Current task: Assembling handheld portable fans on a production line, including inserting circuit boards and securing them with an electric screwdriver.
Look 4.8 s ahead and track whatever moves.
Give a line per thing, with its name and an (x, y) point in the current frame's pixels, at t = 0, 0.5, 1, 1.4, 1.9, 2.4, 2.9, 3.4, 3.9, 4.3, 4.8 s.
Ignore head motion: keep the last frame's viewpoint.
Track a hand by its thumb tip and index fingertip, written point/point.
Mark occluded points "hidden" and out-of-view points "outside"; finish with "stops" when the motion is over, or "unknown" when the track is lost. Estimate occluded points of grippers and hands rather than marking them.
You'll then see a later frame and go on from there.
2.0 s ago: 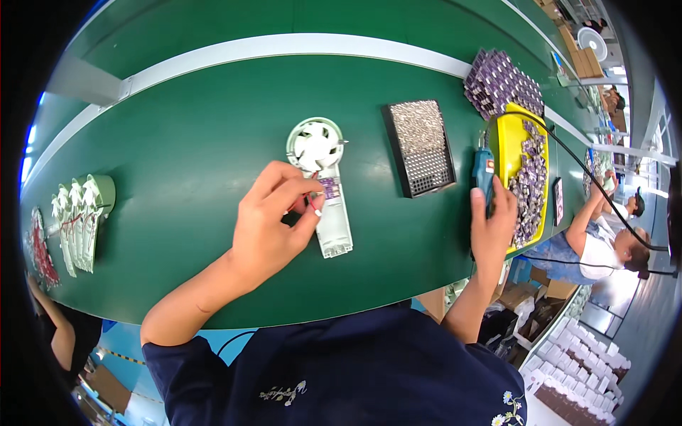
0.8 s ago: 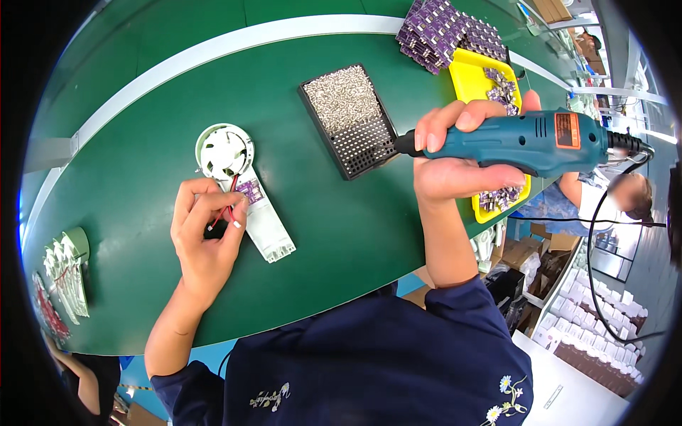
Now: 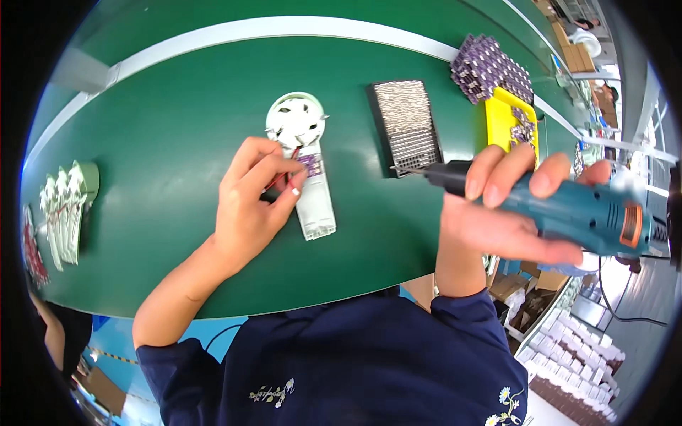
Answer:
teal electric screwdriver: (554, 208) (467, 181) (451, 223) (515, 139) (465, 178) (472, 183) stops
pale green handheld fan body: (306, 163) (308, 161) (312, 163) (303, 161) (282, 162) (286, 165) (280, 170) (299, 164) (303, 170) (308, 171) (310, 169)
left hand: (298, 176)/(294, 169) (302, 176)/(298, 169) (305, 180)/(301, 170) (286, 175)/(285, 168) (271, 169)/(271, 160) (268, 172)/(264, 159) (265, 169)/(263, 156) (288, 167)/(285, 156) (288, 167)/(290, 155) (296, 171)/(296, 161) (296, 170)/(299, 159)
right hand: (574, 279)/(606, 160) (502, 271)/(527, 98) (460, 304)/(513, 121) (456, 196)/(462, 90) (443, 182)/(473, 167) (281, 180)/(279, 173) (279, 173)/(278, 163) (307, 162)/(300, 150) (319, 163)/(315, 150) (321, 159)/(321, 148) (326, 163)/(324, 156)

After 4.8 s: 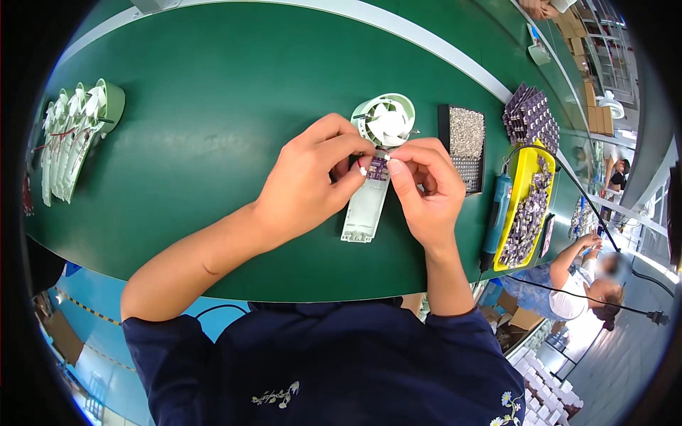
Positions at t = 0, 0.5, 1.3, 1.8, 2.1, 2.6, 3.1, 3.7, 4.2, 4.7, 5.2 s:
pale green handheld fan body: (375, 166) (379, 167) (400, 164) (406, 166) (408, 165) (401, 161) (396, 164) (398, 168) (409, 165) stops
left hand: (360, 163)/(368, 154) (361, 165)/(367, 154) (370, 166)/(373, 156) (372, 157)/(373, 149) (375, 160)/(373, 153) (371, 162)/(374, 152) (368, 160)/(374, 140) (365, 150)/(372, 130) (361, 172)/(367, 148) (362, 180)/(367, 146) (373, 180)/(376, 156)
right hand: (390, 165)/(392, 158) (405, 174)/(407, 168) (411, 174)/(408, 170) (408, 169)/(402, 158) (412, 172)/(403, 159) (404, 173)/(387, 156) (391, 164)/(383, 156) (402, 168)/(400, 161) (407, 173)/(409, 167) (408, 160)/(404, 152) (448, 165)/(442, 158)

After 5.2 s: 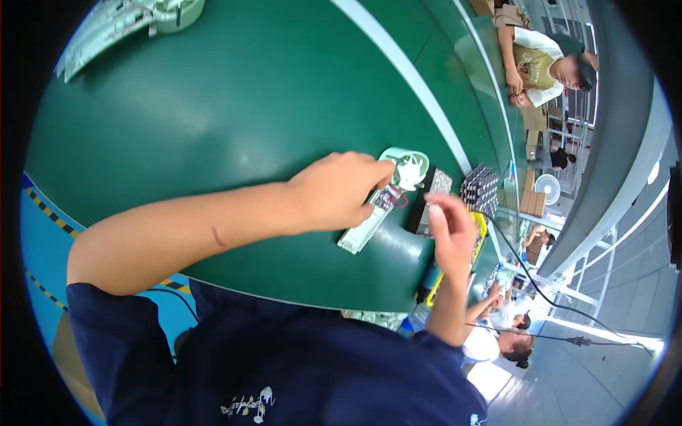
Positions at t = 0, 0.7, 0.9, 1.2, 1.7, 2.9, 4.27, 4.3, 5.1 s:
pale green handheld fan body: (384, 199) (403, 171) (451, 122) (442, 35) (472, 104) stops
pale green handheld fan body: (139, 23) (139, 23) (139, 23) (139, 23) (139, 23) (272, 106) (354, 172) stops
small purple circuit board: hidden hidden hidden hidden hidden (457, 268) (368, 249) (366, 250) (353, 176)
left hand: (362, 204)/(371, 185) (349, 140)/(346, 140) (381, 63)/(372, 61) (411, 2)/outside (346, 57)/(359, 42) (241, 80)/(234, 79) (329, 173)/(344, 165) (327, 170)/(340, 160) (339, 157)/(348, 152)
right hand: (420, 206)/(416, 200) (345, 235)/(354, 218) (340, 237)/(349, 218) (342, 239)/(349, 224) (347, 248)/(348, 240) (458, 249)/(458, 245) (368, 262)/(381, 246) (362, 261)/(376, 245) (348, 189)/(357, 169)

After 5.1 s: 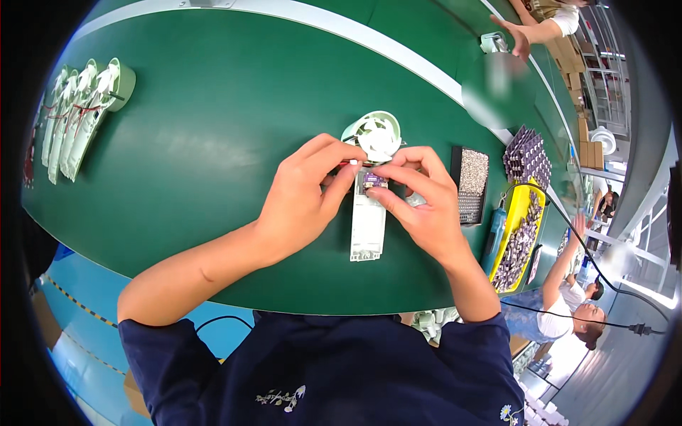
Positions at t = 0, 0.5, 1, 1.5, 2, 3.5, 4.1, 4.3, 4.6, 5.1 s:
teal electric screwdriver: (494, 241) (494, 241) (494, 241) (494, 241) (494, 241) (563, 250) (571, 253) (572, 256) (589, 285) (547, 279)
pale green handheld fan body: (371, 184) (372, 187) (371, 183) (370, 185) (380, 189) (326, 182) (344, 184) (358, 186) (389, 191) (381, 194)
small purple circuit board: (374, 181) (375, 186) (366, 189) (358, 194) (366, 195) (325, 186) (339, 187) (347, 187) (370, 191) (376, 192)
left hand: (351, 166)/(360, 157) (349, 172)/(362, 163) (348, 175)/(360, 165) (347, 196)/(361, 182) (346, 201)/(359, 188) (308, 192)/(318, 178) (322, 191)/(328, 179) (329, 195)/(335, 182) (353, 196)/(363, 185) (358, 198)/(367, 188)
right hand: (373, 196)/(376, 173) (372, 200)/(374, 179) (368, 200)/(373, 182) (362, 205)/(368, 184) (498, 231)/(512, 214) (574, 288)/(588, 241) (569, 286)/(566, 233) (576, 284)/(564, 229) (597, 345)/(634, 278) (561, 371)/(642, 256)

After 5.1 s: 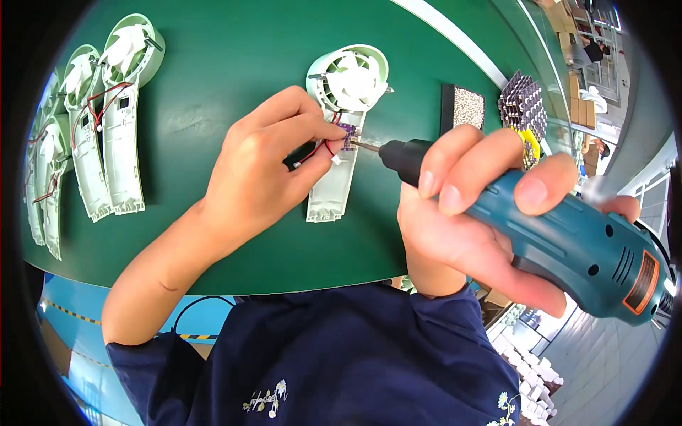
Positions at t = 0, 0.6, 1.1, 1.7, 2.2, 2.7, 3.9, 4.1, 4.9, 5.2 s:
teal electric screwdriver: (538, 224) (535, 227) (533, 139) (509, 132) (514, 176) (500, 197) (502, 196) (485, 195) (446, 227) (446, 227)
left hand: (326, 145)/(334, 132) (327, 146)/(335, 133) (337, 152)/(338, 138) (333, 149)/(335, 140) (336, 150)/(333, 140) (330, 147)/(335, 136) (330, 144)/(340, 131) (327, 145)/(337, 133) (307, 114)/(315, 116) (300, 104)/(309, 117)
right hand: (557, 333)/(645, 211) (546, 339)/(642, 205) (600, 239)/(610, 99) (591, 221)/(590, 85) (557, 287)/(616, 147) (522, 301)/(605, 171) (505, 191)/(515, 182) (474, 191)/(497, 188) (333, 144)/(334, 124) (325, 138)/(329, 115)

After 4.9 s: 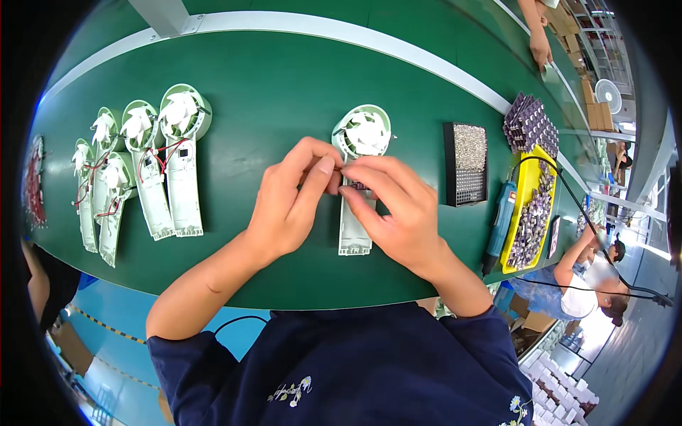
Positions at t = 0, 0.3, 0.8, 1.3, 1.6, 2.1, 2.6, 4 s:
pale green handheld fan body: (358, 181) (358, 179) (361, 179) (369, 176) (370, 177) (375, 174) (367, 178) (378, 177)
small purple circuit board: (359, 184) (359, 177) (363, 177) (368, 178) (371, 178) (378, 174) hidden (378, 177)
left hand: (326, 161)/(334, 162) (319, 153)/(329, 163) (352, 189)/(343, 179) (352, 192)/(364, 167) (354, 190)/(367, 165) (359, 187)/(370, 151) (359, 190)/(360, 151) (364, 174)/(353, 120)
right hand: (353, 187)/(352, 169) (346, 182)/(347, 161) (370, 167)/(367, 154) (405, 183)/(399, 175) (397, 188)/(399, 182) (398, 183)/(395, 179) (384, 189)/(358, 182) (397, 167)/(386, 158)

